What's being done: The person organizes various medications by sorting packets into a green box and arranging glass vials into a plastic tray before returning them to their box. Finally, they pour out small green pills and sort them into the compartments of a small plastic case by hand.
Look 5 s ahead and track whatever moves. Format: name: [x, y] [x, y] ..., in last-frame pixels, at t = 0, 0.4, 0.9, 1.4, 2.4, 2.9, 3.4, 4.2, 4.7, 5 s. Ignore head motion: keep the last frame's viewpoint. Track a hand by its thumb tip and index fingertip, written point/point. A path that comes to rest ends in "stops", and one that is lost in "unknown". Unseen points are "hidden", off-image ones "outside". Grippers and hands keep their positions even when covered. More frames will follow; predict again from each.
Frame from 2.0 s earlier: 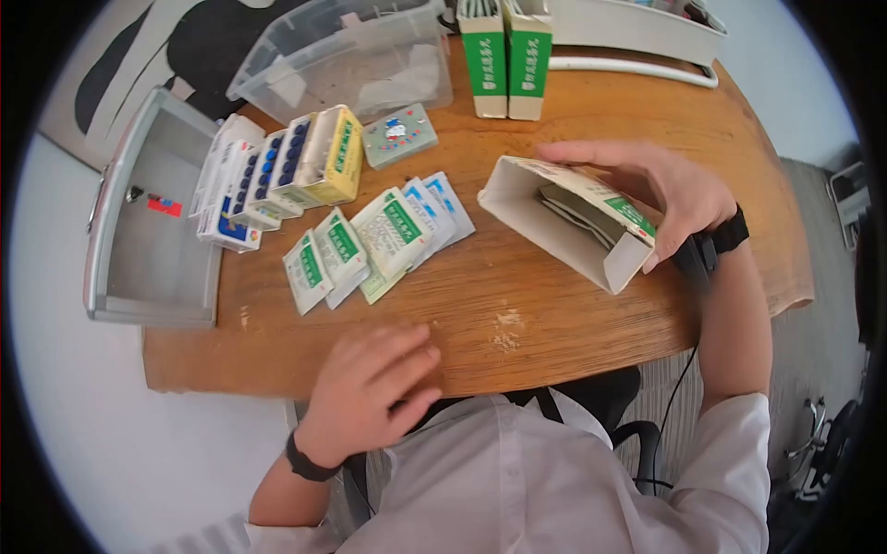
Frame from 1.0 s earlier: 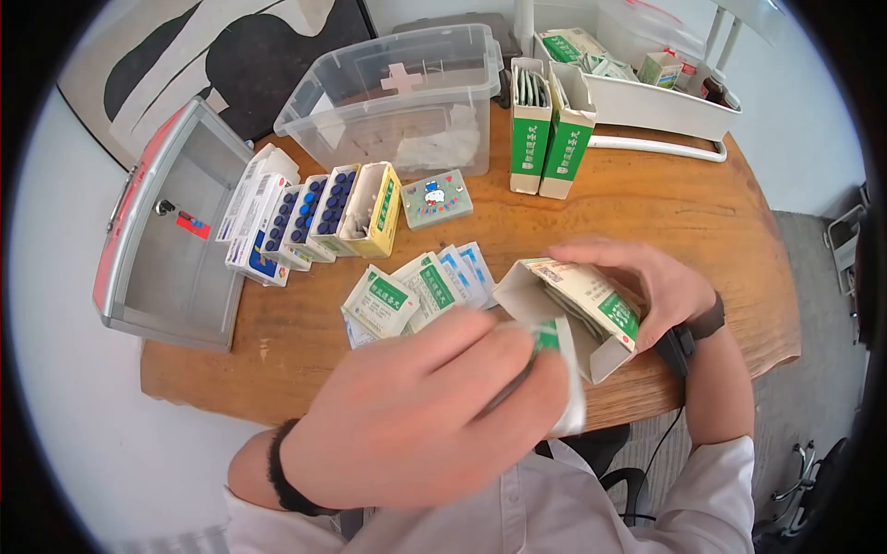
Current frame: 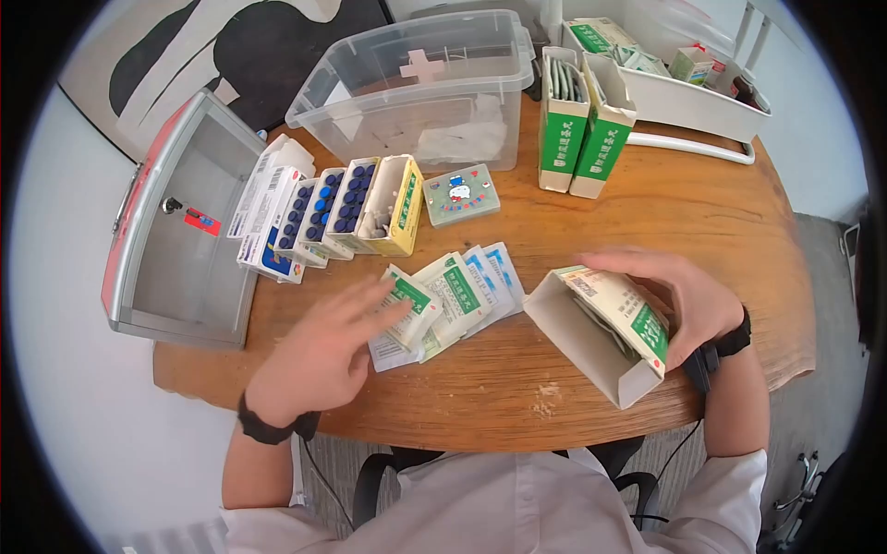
green and cream medicine box: [600, 332] [596, 337] [619, 341] [596, 342] hidden hidden [597, 333] [590, 335] [589, 347] [582, 347]
blue and white sachet: [392, 352] [392, 352] [392, 352] [392, 352] [392, 352] [392, 352] [407, 405] [424, 460] [558, 367] [554, 363]
left hand: [357, 347]/[402, 315] [360, 340]/[374, 323] [549, 374]/[584, 340] [423, 332]/[446, 301] [581, 406]/[620, 361] [573, 400]/[603, 366] [486, 397]/[550, 363] [408, 463]/[429, 445] [487, 389]/[535, 361] [462, 429]/[466, 342]

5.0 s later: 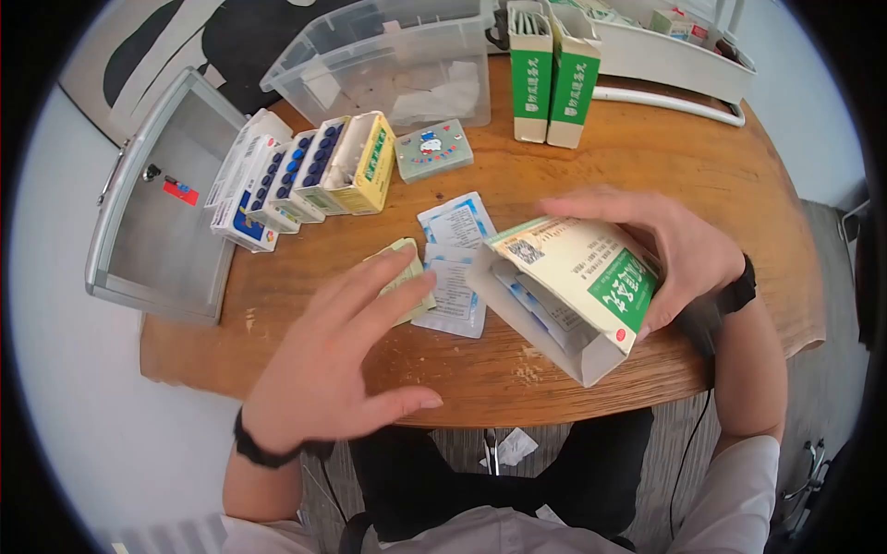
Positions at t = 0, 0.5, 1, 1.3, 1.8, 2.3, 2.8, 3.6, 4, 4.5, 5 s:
green and cream medicine box: [568, 294] [568, 291] [570, 290] [561, 283] [549, 272] [574, 250] stops
pale green sachet: [403, 277] [418, 422] [547, 302] [539, 286] hidden hidden hidden hidden hidden hidden hidden
left hand: [429, 392]/[428, 283] [392, 432]/[415, 420] [434, 454]/[463, 455] [494, 446]/[503, 426] [565, 377]/[576, 358] [484, 414]/[490, 393] [394, 471]/[394, 447] [390, 451]/[389, 433] [386, 460]/[384, 442] [389, 461]/[387, 441] [391, 455]/[390, 434]
right hand: [625, 348]/[548, 205] [618, 352]/[538, 207] [622, 348]/[544, 199] [617, 340]/[543, 188] [581, 303]/[534, 184] [642, 478]/[654, 338] [496, 385]/[492, 362] [450, 370]/[443, 356] [438, 392]/[429, 380] [436, 406]/[426, 394] [438, 414]/[427, 404]

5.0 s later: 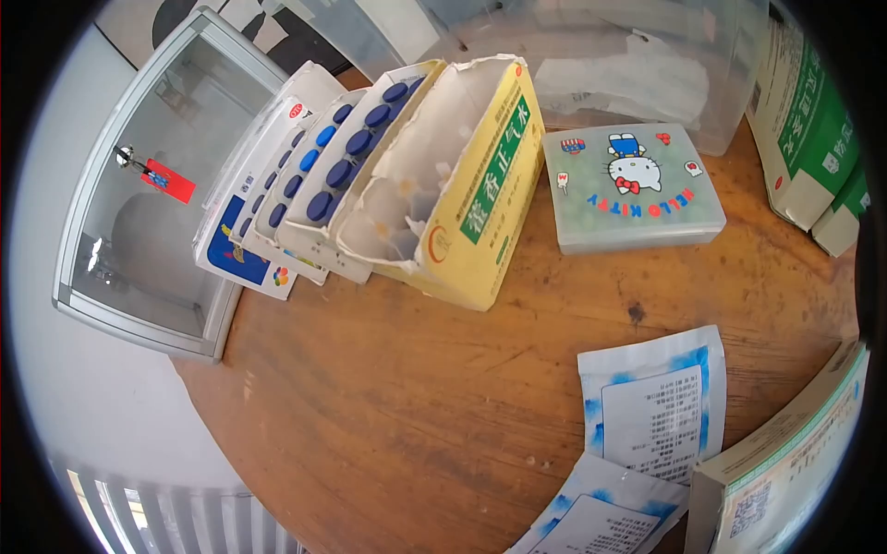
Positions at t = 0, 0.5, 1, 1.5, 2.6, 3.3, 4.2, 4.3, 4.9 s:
green and cream medicine box: [783, 471] [783, 471] [783, 471] [783, 471] [765, 490] [757, 453] [703, 439] [685, 441] [672, 403]
blue and white sachet: [604, 512] [604, 512] [604, 512] [604, 512] [604, 512] [604, 512] [604, 512] [604, 512] [573, 531]
left hand: [415, 525]/[422, 503] [427, 521]/[436, 498] [458, 543]/[475, 519] outside outside unknown
right hand: [486, 487]/[479, 471] [490, 493]/[483, 480] [527, 526]/[521, 512] outside unknown

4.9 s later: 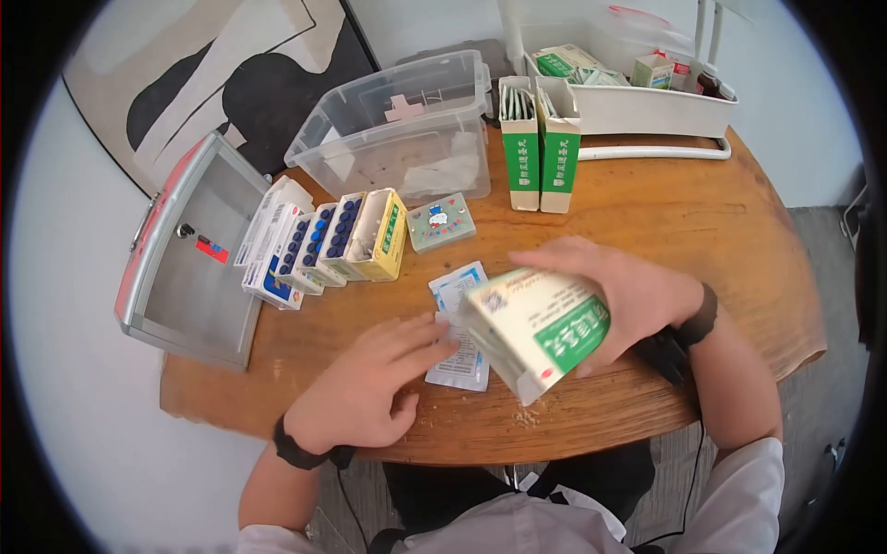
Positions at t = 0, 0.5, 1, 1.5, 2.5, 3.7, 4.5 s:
green and cream medicine box: [535, 330] [535, 339] [543, 331] [541, 322] [640, 200] [605, 158] [605, 158]
blue and white sachet: [459, 356] [455, 430] hidden hidden hidden hidden hidden
blue and white sachet: [457, 287] [457, 287] [457, 287] [485, 462] hidden hidden hidden
left hand: [423, 401]/[453, 347] [412, 452]/[440, 446] [432, 329]/[445, 282] [442, 481]/[459, 468] [359, 482]/[362, 475] [388, 541]/[404, 526] [260, 314]/[235, 290]
right hand: [577, 376]/[513, 257] [587, 391]/[506, 270] [591, 386]/[514, 260] [591, 370]/[518, 257] [625, 244]/[627, 171] [641, 543]/[638, 541] [594, 447]/[584, 404]

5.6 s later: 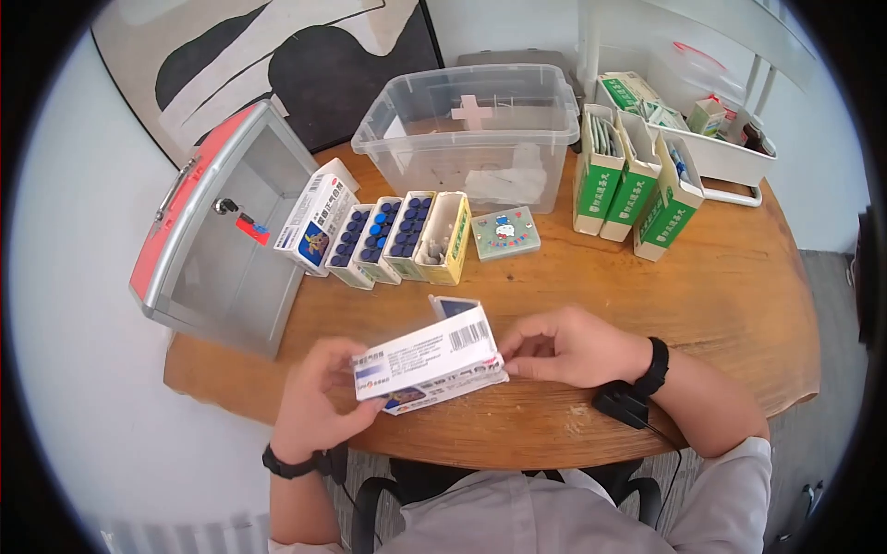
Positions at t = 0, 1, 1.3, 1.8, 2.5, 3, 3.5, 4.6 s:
white and blue medicine box: [427, 363] [328, 367] [300, 326] stops
clear plastic vial tray: hidden [488, 352] [468, 350] [500, 361] [517, 290] [520, 278] [523, 282] [564, 298]
clear plastic vial tray: hidden [491, 385] [519, 366] stops
brown glass vial: hidden [439, 358] [421, 359] [454, 364] [472, 290] [476, 281] [480, 286] [514, 280]
brown glass vial: hidden [462, 356] [446, 358] [479, 367] [496, 292] [499, 283] [505, 290] [531, 273]
brown glass vial: hidden [488, 354] [473, 356] [506, 369] [521, 291] [523, 281] [525, 288] [548, 271]
brown glass vial: hidden [511, 348] [494, 350] [527, 367] [544, 285] [545, 274] [550, 280] [568, 267]
brown glass vial: hidden [535, 344] [518, 346] [551, 370] [566, 281] [567, 269] [568, 277] [583, 267]
clear packet of straws: hidden hidden hidden hidden [519, 308] [523, 291] [527, 292] [530, 289]
left hand: [379, 400]/[360, 350] [278, 377]/[276, 348] [282, 376]/[250, 350] [267, 376]/[239, 354] [478, 315]/[462, 318] [489, 288]/[473, 313] [490, 291]/[464, 324] [545, 393]/[542, 384]
right hand: [509, 371]/[500, 360] [547, 328]/[546, 314] [520, 397]/[477, 324] [556, 409]/[515, 340] [548, 296]/[547, 288] [549, 283]/[553, 284] [562, 276]/[564, 275] [643, 302]/[619, 264]

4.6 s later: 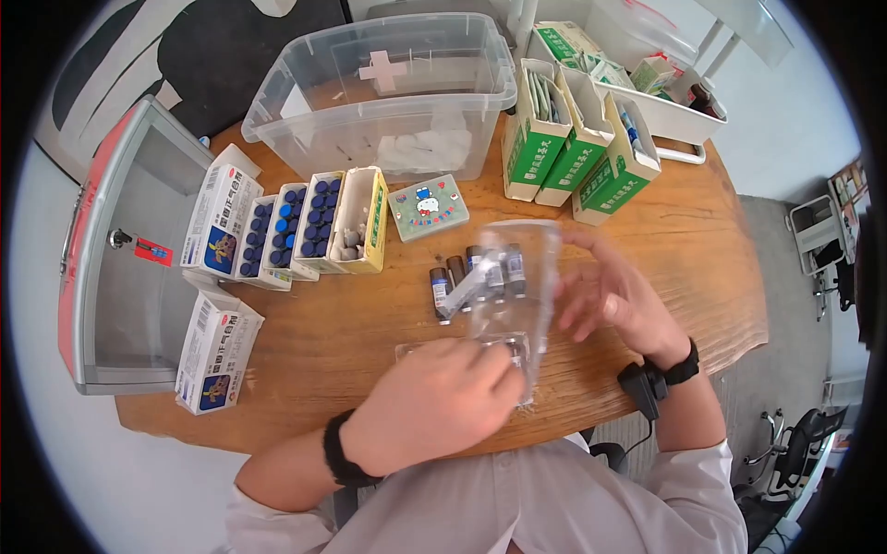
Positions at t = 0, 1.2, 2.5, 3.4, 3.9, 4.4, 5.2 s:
clear plastic vial tray: [513, 305] [581, 261] [581, 261] [581, 261] [581, 261] [584, 273] [587, 273]
clear plastic vial tray: [464, 363] [465, 337] [462, 320] [462, 309] [477, 399] [472, 406] [472, 406]
brown glass vial: hidden hidden [421, 318] [411, 313] [398, 323] [404, 329] [414, 338]
brown glass vial: hidden hidden [450, 313] [433, 308] stops
brown glass vial: hidden hidden [490, 309] [502, 297] stops
clear packet of straws: [468, 287] [498, 247] stops
clear packet of straws: hidden hidden [460, 339] [465, 321] [465, 327] [495, 323] [560, 300]
left hand: [497, 389]/[493, 383] [440, 345]/[438, 317] [430, 331]/[420, 297] [422, 319]/[410, 286] [450, 443]/[450, 420] [470, 339]/[458, 328] [392, 348]/[407, 331]
right hand: [601, 300]/[561, 237] [515, 371]/[521, 314] [508, 316]/[524, 288] [514, 328]/[518, 279] [576, 353]/[553, 288] [603, 255]/[607, 228] [575, 288]/[589, 232]

